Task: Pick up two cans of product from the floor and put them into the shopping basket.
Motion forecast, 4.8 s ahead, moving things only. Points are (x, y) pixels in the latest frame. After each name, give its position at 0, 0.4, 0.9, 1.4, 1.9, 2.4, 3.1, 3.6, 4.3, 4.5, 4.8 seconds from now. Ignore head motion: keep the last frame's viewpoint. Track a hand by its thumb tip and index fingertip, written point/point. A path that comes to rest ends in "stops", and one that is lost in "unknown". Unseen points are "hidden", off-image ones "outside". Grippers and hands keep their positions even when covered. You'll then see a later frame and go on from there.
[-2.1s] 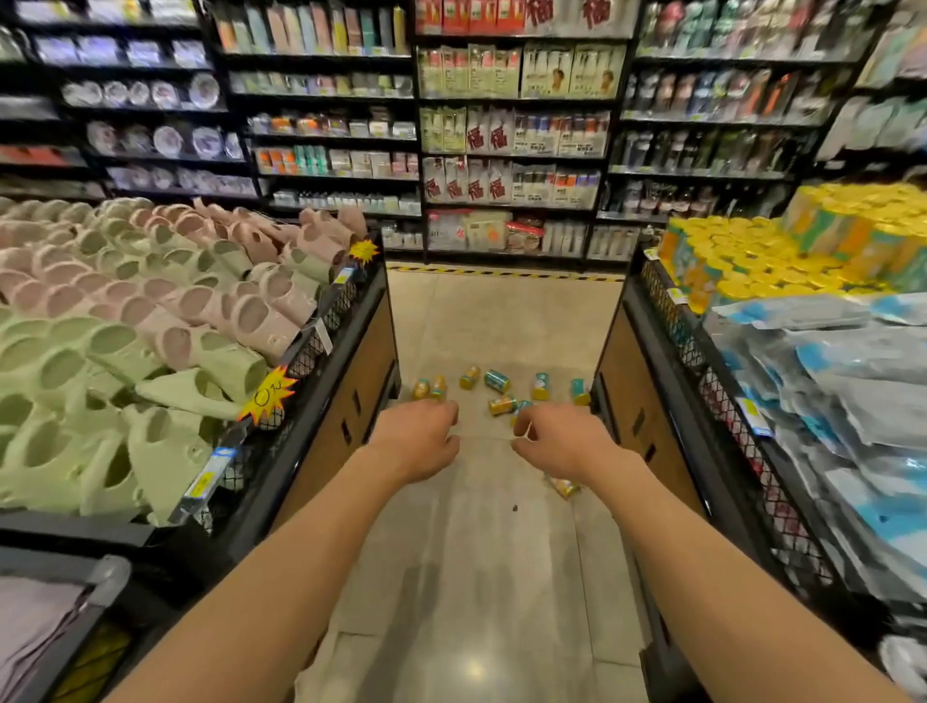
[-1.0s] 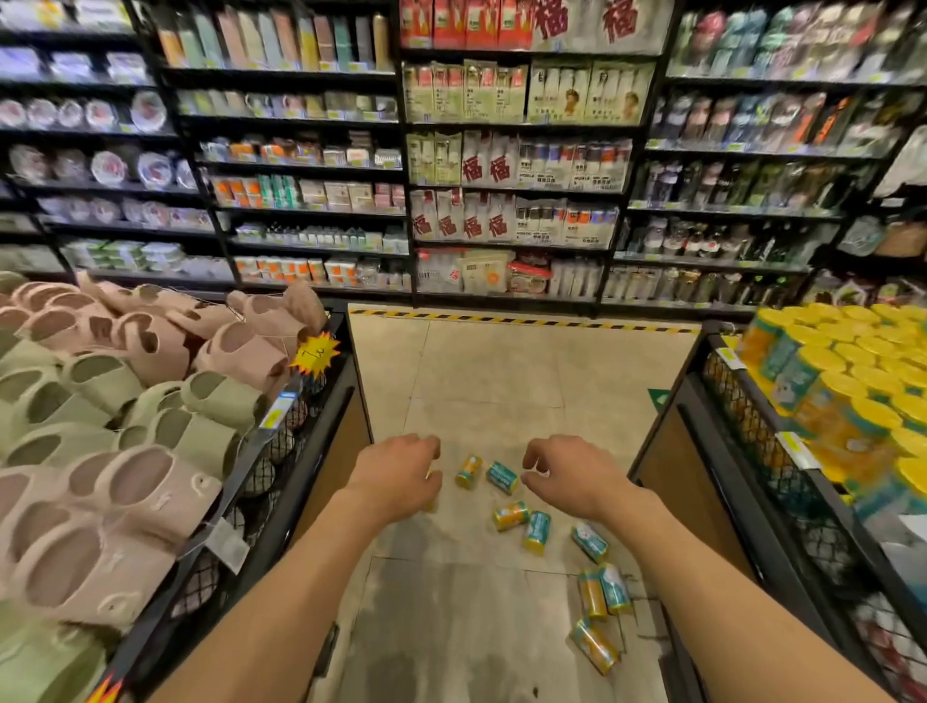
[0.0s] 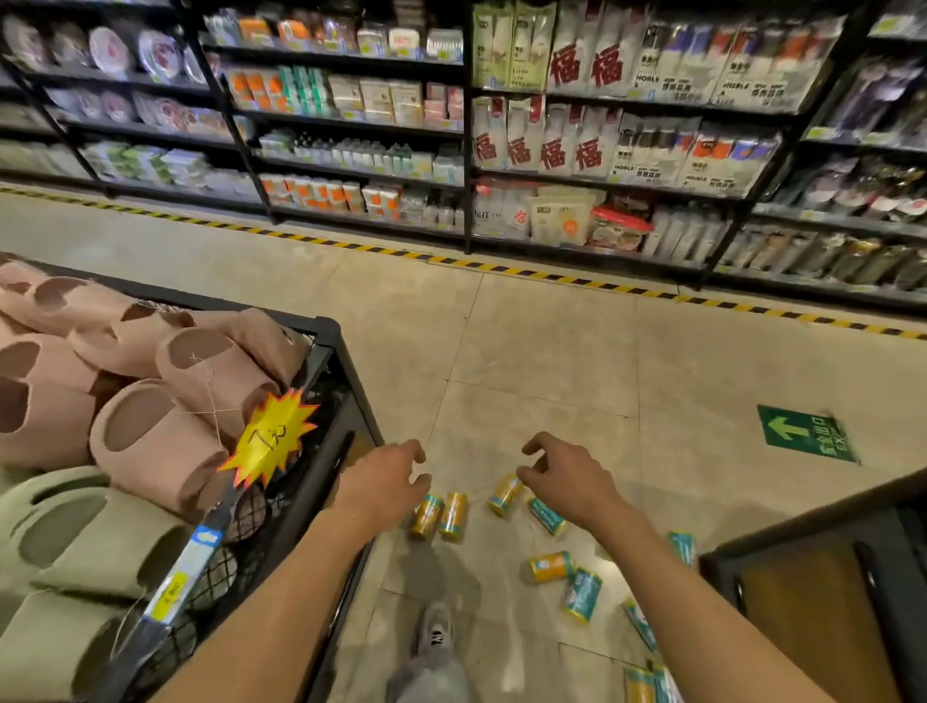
orange can with teal band: (426, 517) (426, 517) (426, 517) (431, 513) (444, 487) (466, 415) (565, 188) (732, 229) hidden hidden hidden
orange can with teal band: (455, 516) (455, 516) (455, 516) (451, 513) (471, 488) (523, 417) (740, 199) (895, 349) hidden hidden hidden
left hand: (431, 470)/(426, 459) (435, 429)/(429, 418) (436, 510)/(424, 498) (445, 505)/(433, 506) (447, 478)/(449, 479) (475, 404)/(473, 398) (623, 133)/(569, 152) (823, 205)/(782, 191) unknown
right hand: (518, 465)/(522, 450) (474, 425)/(491, 426) (459, 502)/(476, 505) (442, 499)/(453, 505) (463, 478)/(466, 475) (509, 405)/(512, 396) (743, 139)/(688, 147) (901, 266)/(887, 276) unknown

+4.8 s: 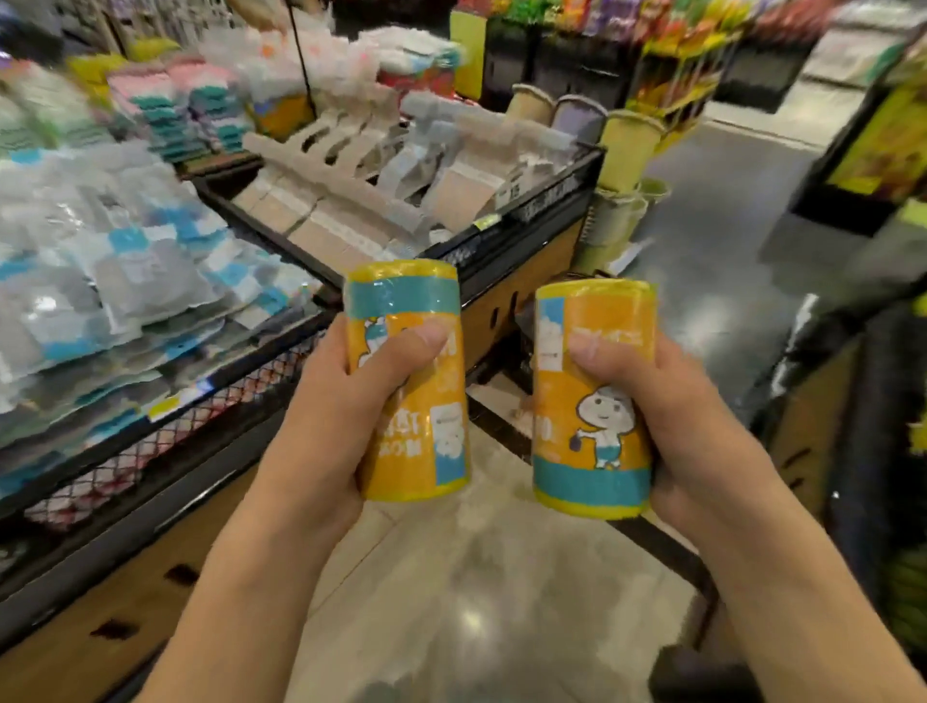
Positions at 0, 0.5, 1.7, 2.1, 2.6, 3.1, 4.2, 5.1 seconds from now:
orange can with teal band: (407, 380) (597, 212) (710, 152) (680, 136) (638, 155) (585, 243) (537, 354) (536, 359)
orange can with teal band: (594, 397) (698, 254) (770, 160) (726, 143) (665, 156) (603, 238) (544, 349) (549, 341)
left hand: (439, 346)/(434, 316) (628, 184)/(616, 196) (733, 137)/(709, 144) (693, 123)/(673, 133) (644, 145)/(622, 153) (586, 232)/(572, 243) (536, 343)/(529, 354) (551, 327)/(538, 332)
right hand: (576, 357)/(557, 328) (691, 209)/(683, 216) (773, 131)/(759, 148) (721, 121)/(715, 134) (657, 143)/(647, 152) (594, 229)/(587, 235) (535, 343)/(539, 346) (550, 322)/(547, 322)

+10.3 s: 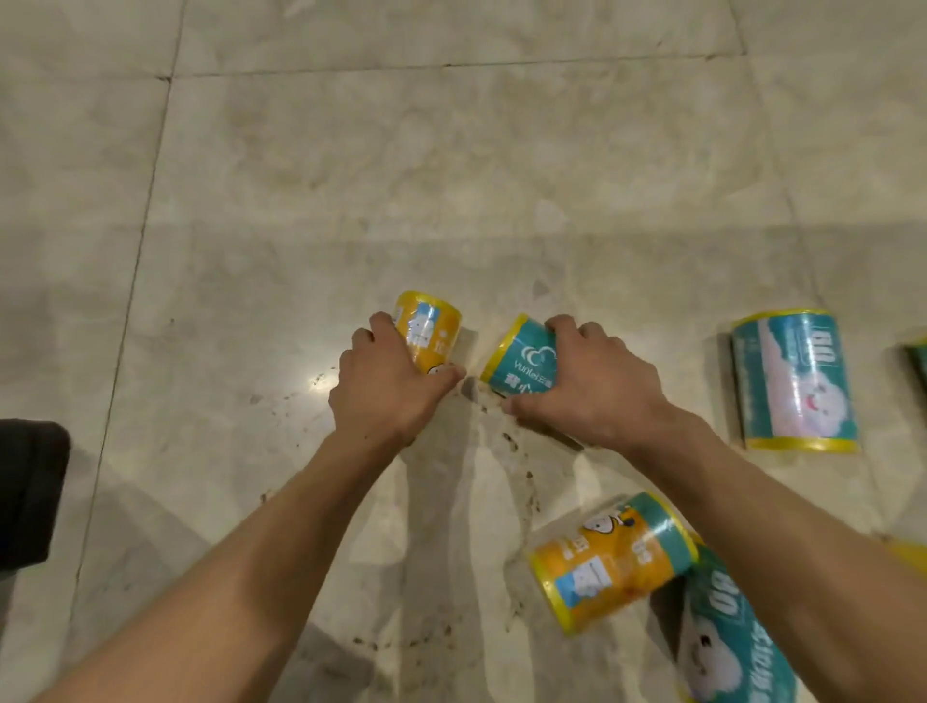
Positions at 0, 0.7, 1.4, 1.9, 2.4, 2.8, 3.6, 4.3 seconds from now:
orange can with teal band: (423, 336) (372, 262) hidden hidden hidden hidden hidden hidden
teal can with yellow ends: (533, 368) (634, 327) hidden hidden hidden hidden hidden hidden
left hand: (461, 364)/(395, 334) (449, 249)/(363, 208) unknown
right hand: (501, 402)/(548, 334) (544, 318)/(636, 226) unknown

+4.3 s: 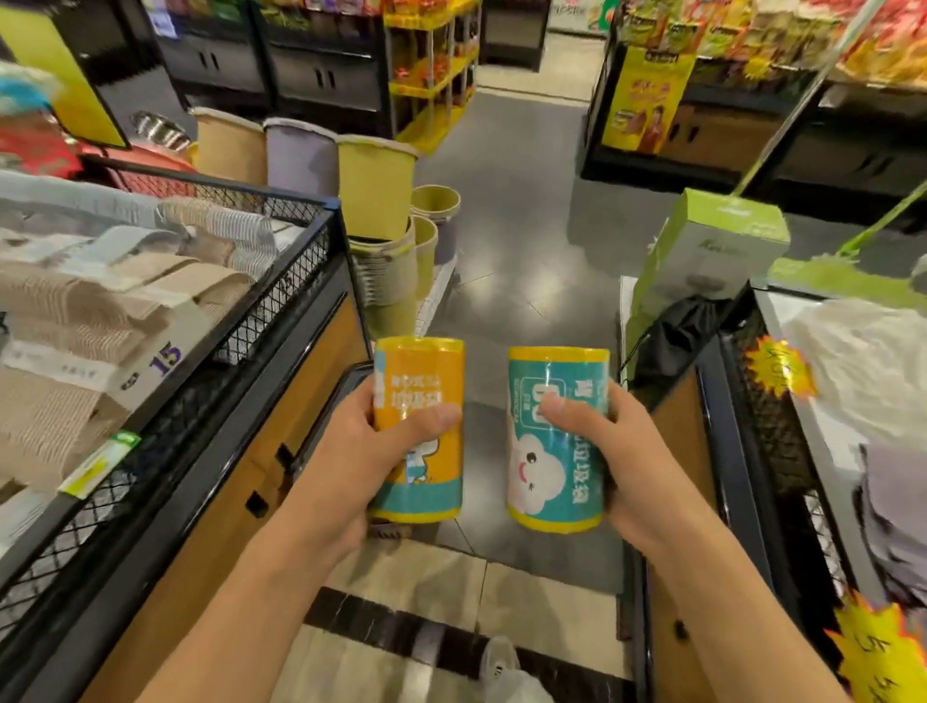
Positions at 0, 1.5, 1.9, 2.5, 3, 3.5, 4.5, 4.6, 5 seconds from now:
orange can with teal band: (417, 429) (364, 403) (368, 431) (373, 452) (369, 457) (371, 458) (371, 458) hidden hidden
teal can with yellow ends: (558, 438) (383, 374) (382, 409) (383, 429) (380, 436) (380, 436) (380, 436) hidden hidden
left hand: (461, 414)/(433, 385) (366, 383)/(358, 396) (367, 410)/(359, 430) (372, 436)/(358, 455) (378, 451)/(354, 453) (372, 444)/(355, 446) (317, 529)/(298, 568) (337, 635)/(316, 693) outside
right hand: (544, 411)/(538, 386) (372, 379)/(372, 375) (371, 413)/(373, 410) (368, 435)/(376, 428) (373, 439)/(372, 435) (376, 420)/(373, 419) (275, 431)/(268, 434) (277, 509)/(269, 502) outside

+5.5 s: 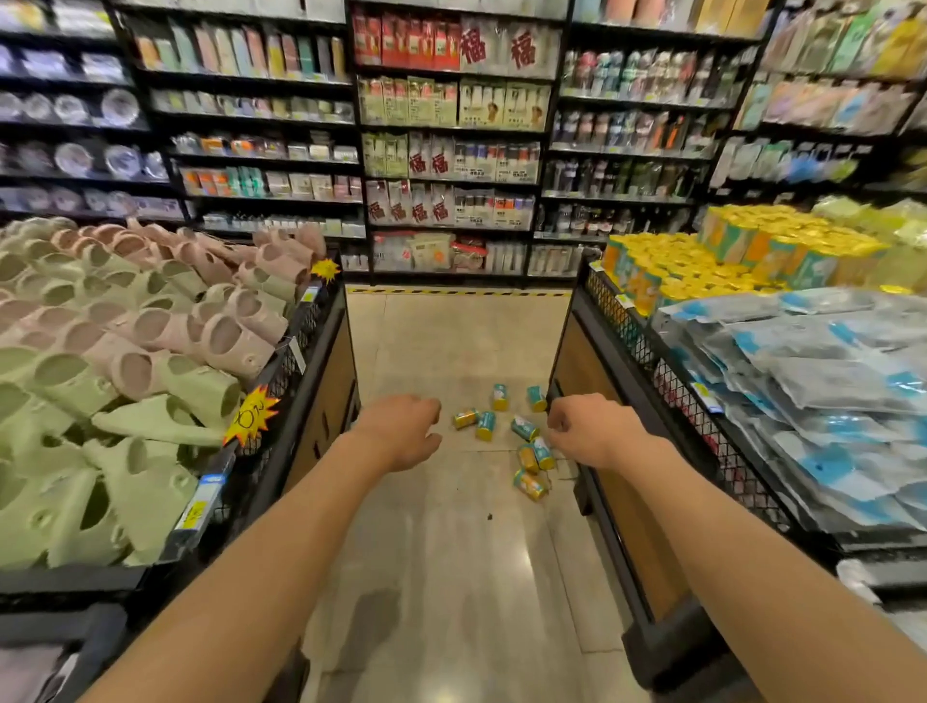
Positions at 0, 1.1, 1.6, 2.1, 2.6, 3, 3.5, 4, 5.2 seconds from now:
orange can with teal band: (527, 458) (527, 458) (527, 458) (527, 458) (527, 458) (529, 462) (521, 459) (517, 421) (614, 249)
orange can with teal band: (530, 484) (530, 484) (530, 484) (530, 484) (530, 484) (524, 483) (524, 480) (537, 444) (629, 292)
left hand: (441, 429)/(433, 413) (457, 277)/(454, 275) (476, 266)/(472, 267) (519, 321)/(521, 322) (523, 431)/(537, 430) (519, 462)/(539, 456) (513, 460)/(531, 456) (511, 427)/(519, 419) (624, 246)/(631, 249)
right hand: (545, 431)/(550, 425) (497, 276)/(500, 280) (512, 269)/(514, 273) (541, 330)/(545, 335) (533, 443)/(540, 440) (514, 479)/(525, 476) (513, 477)/(523, 473) (524, 439)/(539, 436) (633, 253)/(645, 275)

